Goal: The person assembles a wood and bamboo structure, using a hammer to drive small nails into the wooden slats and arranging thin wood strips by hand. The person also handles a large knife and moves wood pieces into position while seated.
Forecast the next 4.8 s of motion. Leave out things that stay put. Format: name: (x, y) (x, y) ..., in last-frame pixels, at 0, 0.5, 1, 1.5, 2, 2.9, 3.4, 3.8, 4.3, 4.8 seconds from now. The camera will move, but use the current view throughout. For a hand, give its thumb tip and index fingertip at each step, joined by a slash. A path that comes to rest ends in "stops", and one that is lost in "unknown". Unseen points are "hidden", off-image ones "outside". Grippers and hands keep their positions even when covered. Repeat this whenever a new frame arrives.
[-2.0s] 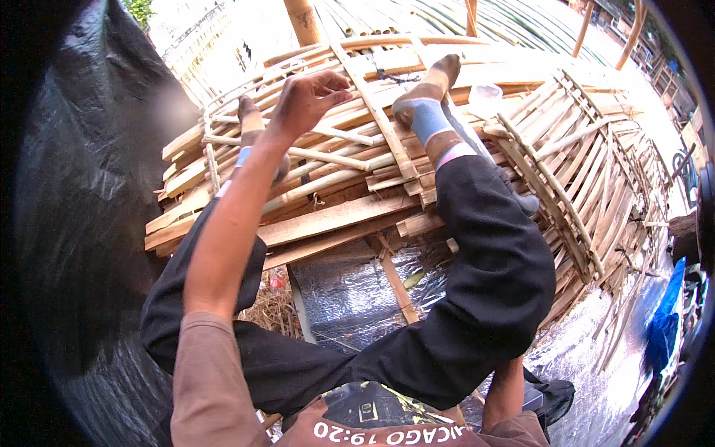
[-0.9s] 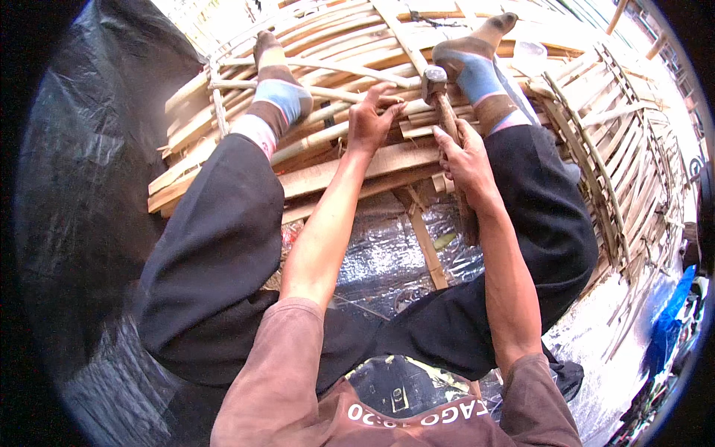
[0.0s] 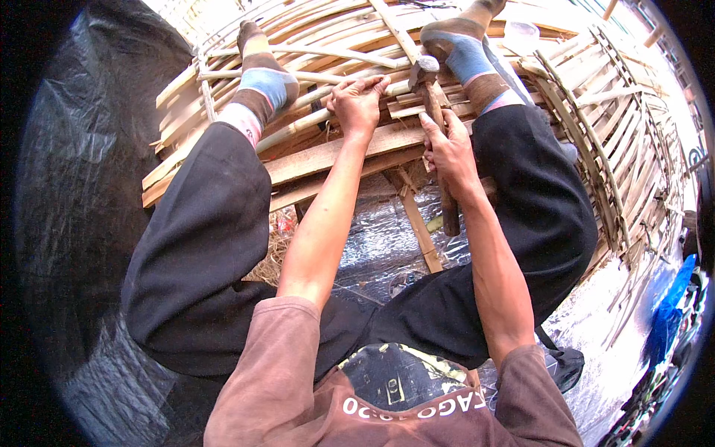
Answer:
hammer with wooden handle: (438, 123) (435, 123) (426, 122) (418, 112) (416, 117) (428, 105) (445, 117) (453, 131) (449, 132) (445, 132)
left hand: (387, 80)/(380, 77) (390, 84)/(382, 79) (392, 87)/(363, 63) (393, 85)/(360, 65) (393, 86)/(359, 68) (396, 86)/(359, 67) (392, 85)/(367, 72) (381, 81)/(366, 80) stops
right hand: (422, 118)/(427, 118) (420, 115)/(425, 117) (410, 115)/(414, 117) (401, 103)/(407, 99) (400, 109)/(409, 105) (408, 100)/(419, 103) (434, 102)/(436, 113) (445, 109)/(443, 124) (443, 111)/(443, 123) (436, 114)/(437, 125)

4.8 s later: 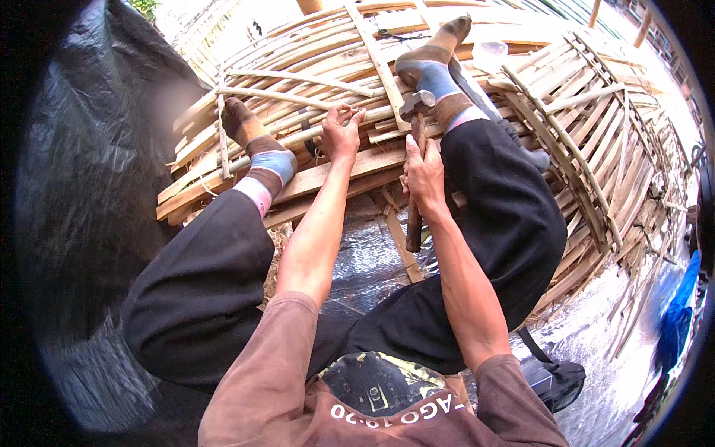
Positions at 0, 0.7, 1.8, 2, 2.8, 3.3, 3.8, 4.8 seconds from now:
hammer with wooden handle: (419, 153) (426, 157) (386, 139) (385, 141) (390, 127) (385, 134) stops
left hand: (363, 112)/(349, 109) (365, 111)/(350, 108) (369, 116)/(365, 112) stops
right hand: (409, 137)/(412, 147) (419, 139)/(420, 149) (371, 131)/(381, 134) (371, 133)/(382, 135) (369, 122)/(384, 128) (369, 130)/(385, 133) stops

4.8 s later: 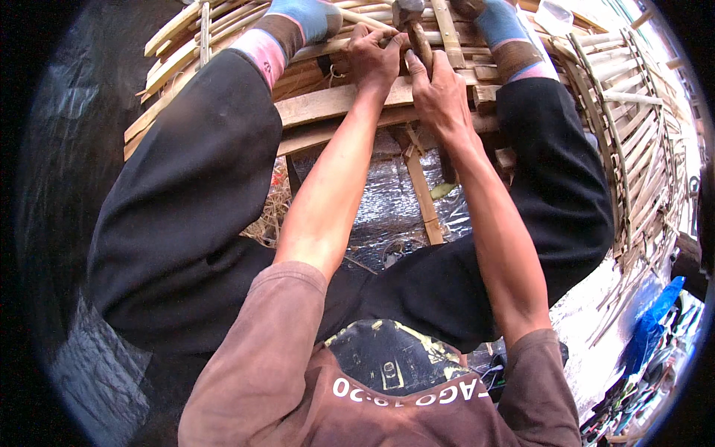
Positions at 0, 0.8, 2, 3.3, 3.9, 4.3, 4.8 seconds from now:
hammer with wooden handle: (428, 65) (446, 53) (444, 72) (445, 78) (436, 68) (440, 51) (439, 51)
left hand: (409, 32)/(398, 30) (409, 31)/(398, 31) (411, 30)/(400, 29) (405, 25)/(395, 21) (409, 33)/(379, 5) (409, 34)/(376, 13) (400, 34)/(371, 11)
right hand: (411, 55)/(426, 62) (422, 39)/(434, 53) (432, 52)/(433, 66) (432, 54)/(436, 75) (422, 49)/(427, 66) (420, 32)/(433, 46) (416, 37)/(429, 42)

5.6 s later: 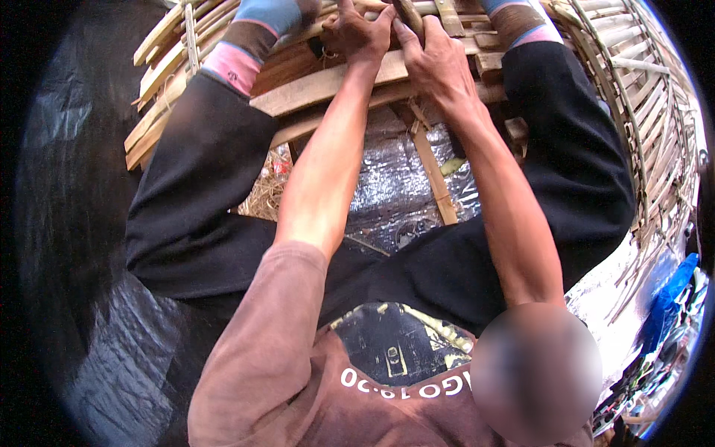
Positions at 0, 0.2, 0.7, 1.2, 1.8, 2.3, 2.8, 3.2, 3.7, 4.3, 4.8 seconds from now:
hammer with wooden handle: (419, 31) (427, 21) (392, 14) (442, 12) (456, 32) (422, 30) (443, 24) (454, 93) (417, 17) (428, 24) (461, 14)
left hand: (390, 2)/outside outside outside (386, 2)/outside (392, 4)/outside (386, 3)/outside (388, 2)/outside (393, 0)/outside (391, 3)/outside (393, 0)/outside outside
right hand: (402, 25)/(420, 32) outside/(410, 0) (370, 8)/(391, 11) outside (438, 0)/(439, 21) (401, 20)/(418, 28) outside outside (399, 10)/(415, 16) (413, 20)/(429, 26) outside/(445, 13)

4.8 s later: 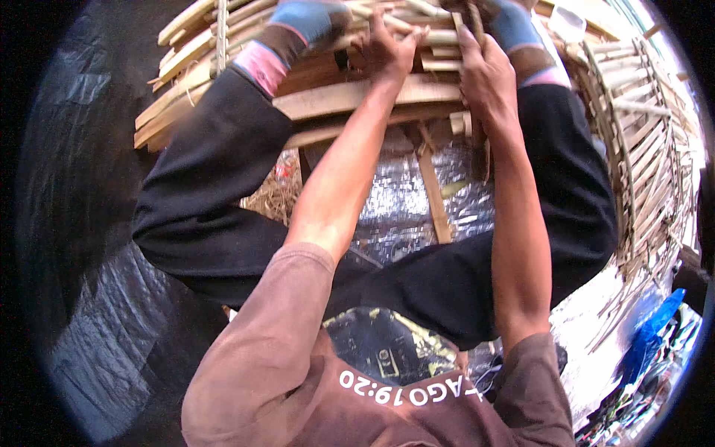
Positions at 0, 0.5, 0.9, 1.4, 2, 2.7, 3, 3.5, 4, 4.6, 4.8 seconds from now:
hammer with wooden handle: (479, 54) (513, 86) (503, 90) (615, 205) (640, 181) (583, 110) (539, 105) (487, 81) (487, 89) (482, 97) (478, 85)
left hand: (424, 31)/(389, 11) (422, 37)/(414, 32) (418, 29)/(413, 25) (421, 31)/(412, 25) (414, 33)/(408, 30) (411, 34)/(409, 32) (413, 44)/(408, 39) (412, 42)/(405, 39) (407, 38)/(404, 36) (415, 48)/(412, 40) (416, 48)/(412, 41)
right hand: (462, 28)/(465, 51) (514, 53)/(506, 75) (501, 58)/(495, 80) (648, 184)/(612, 166) (667, 170)/(627, 152) (599, 88)/(570, 93) (530, 97)/(524, 104) (476, 81)/(479, 78) (478, 89)/(482, 85) (472, 96)/(475, 92) (467, 84)/(471, 78)

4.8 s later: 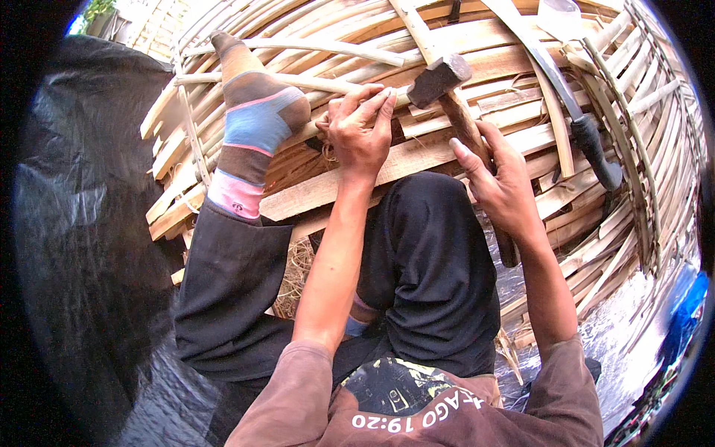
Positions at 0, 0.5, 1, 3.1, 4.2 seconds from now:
hammer with wooden handle: (471, 141) (454, 106) (444, 114) (477, 102) (491, 104)
right hand: (457, 148)/(463, 130) (437, 118)/(449, 96) (432, 124)/(440, 104) (444, 107)/(444, 83) (465, 105)/(478, 93)

